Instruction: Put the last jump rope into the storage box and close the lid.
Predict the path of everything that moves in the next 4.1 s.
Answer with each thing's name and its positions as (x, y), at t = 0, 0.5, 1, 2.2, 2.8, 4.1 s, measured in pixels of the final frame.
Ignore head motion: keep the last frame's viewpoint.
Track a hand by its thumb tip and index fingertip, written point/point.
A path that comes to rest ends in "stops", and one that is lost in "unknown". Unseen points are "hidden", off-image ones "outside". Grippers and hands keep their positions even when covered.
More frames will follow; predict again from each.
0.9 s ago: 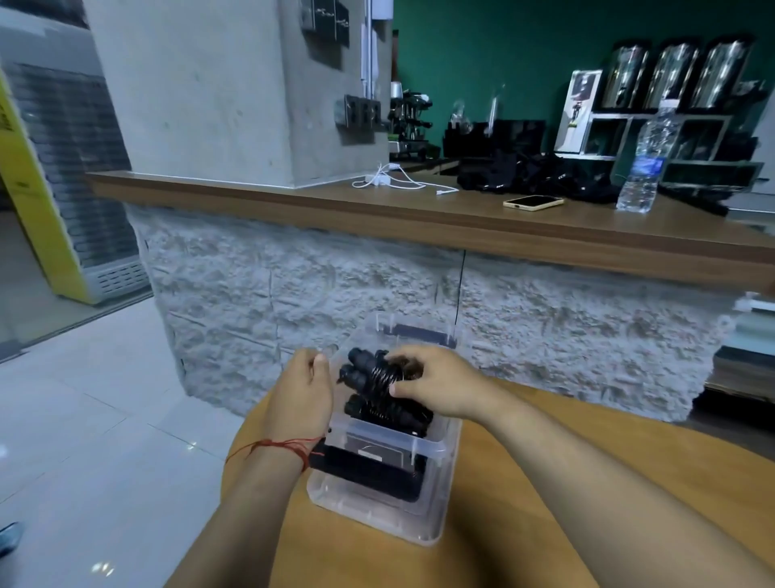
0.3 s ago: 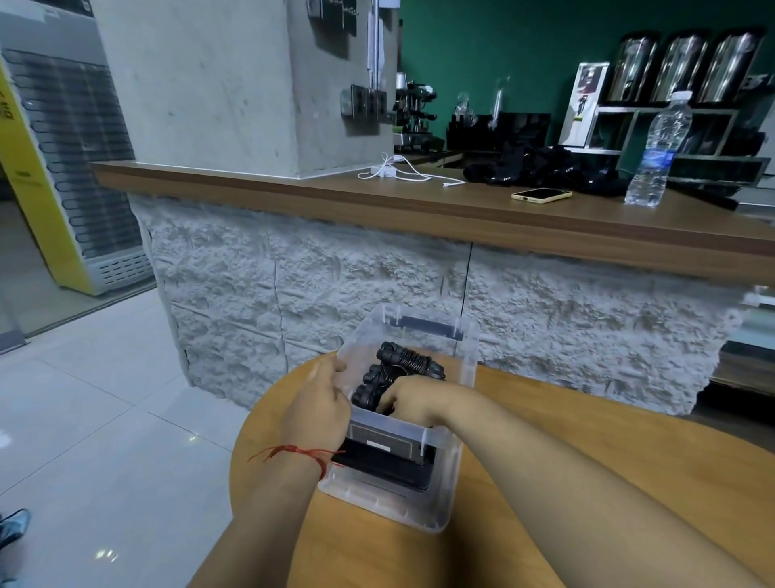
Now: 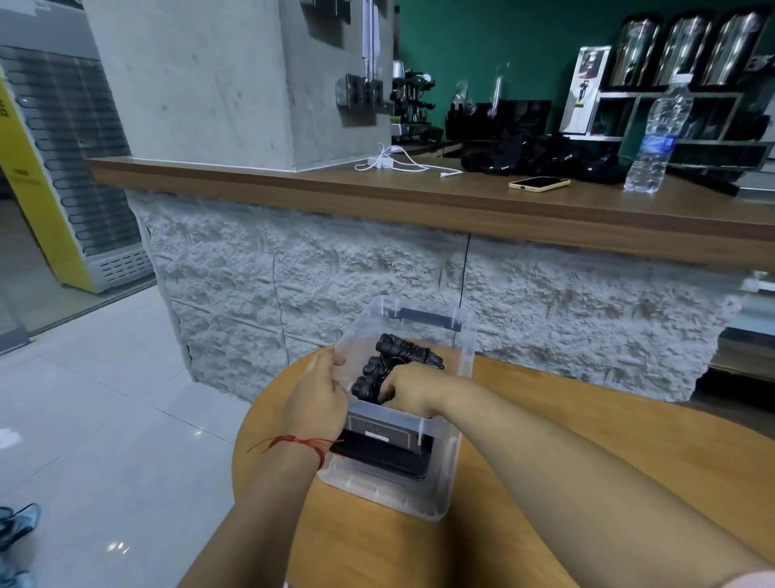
black bundled jump rope: (372, 384) (608, 430) stops
clear plastic storage box: (397, 394) (402, 394) (466, 369) (661, 465) (672, 494) (672, 494)
clear plastic lid with black handle: (387, 481) (387, 481) (387, 481) (387, 481) (429, 438) (555, 279)
left hand: (324, 384)/(341, 361) (363, 337)/(355, 342) (430, 298)/(434, 286) (631, 393)/(623, 357) (437, 391)/(423, 372) (442, 315)/(434, 318)
right hand: (390, 402)/(381, 410) (459, 355)/(470, 355) (505, 391)/(489, 386) (635, 479)/(629, 476) (488, 459)/(477, 456) (599, 320)/(586, 291)

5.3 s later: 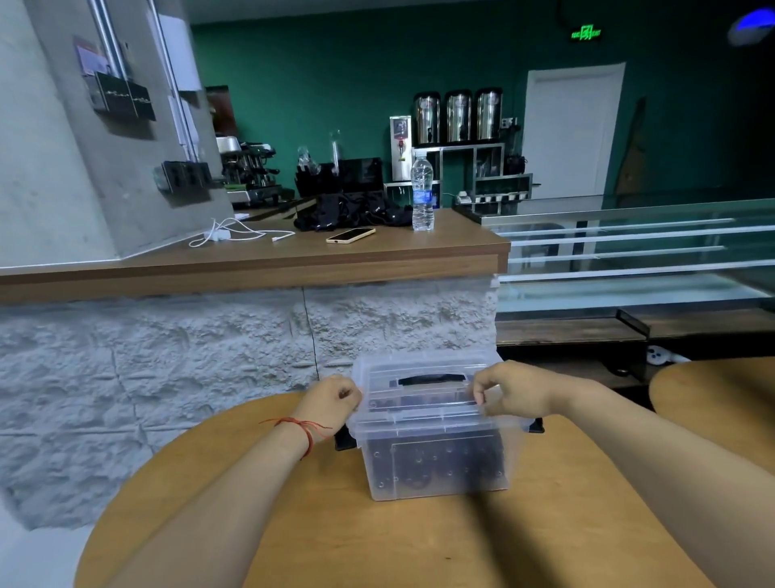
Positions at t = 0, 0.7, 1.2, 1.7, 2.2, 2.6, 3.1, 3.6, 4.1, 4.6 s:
clear plastic storage box: (436, 446) (436, 446) (436, 446) (436, 446) (436, 446) (436, 446) (436, 446) (425, 438) (362, 461) (271, 462)
clear plastic lid with black handle: (432, 388) (432, 388) (430, 387) (428, 386) (430, 389) (431, 394) (423, 394) (430, 388) (368, 395) (275, 398)
left hand: (357, 390)/(349, 413) (347, 389)/(350, 405) (365, 385)/(344, 405) (354, 385)/(344, 400) (354, 386)/(343, 400) (356, 389)/(345, 405) (383, 381)/(374, 358) (440, 375)/(415, 348) (363, 384)/(318, 373) (267, 390)/(219, 386)
right hand: (481, 412)/(482, 404) (495, 378)/(499, 378) (495, 381)/(507, 379) (498, 376)/(525, 380) (506, 378)/(517, 377) (507, 381)/(516, 384) (503, 394)/(527, 393) (451, 413)/(494, 412) (401, 400)/(397, 395) (321, 388)/(317, 396)

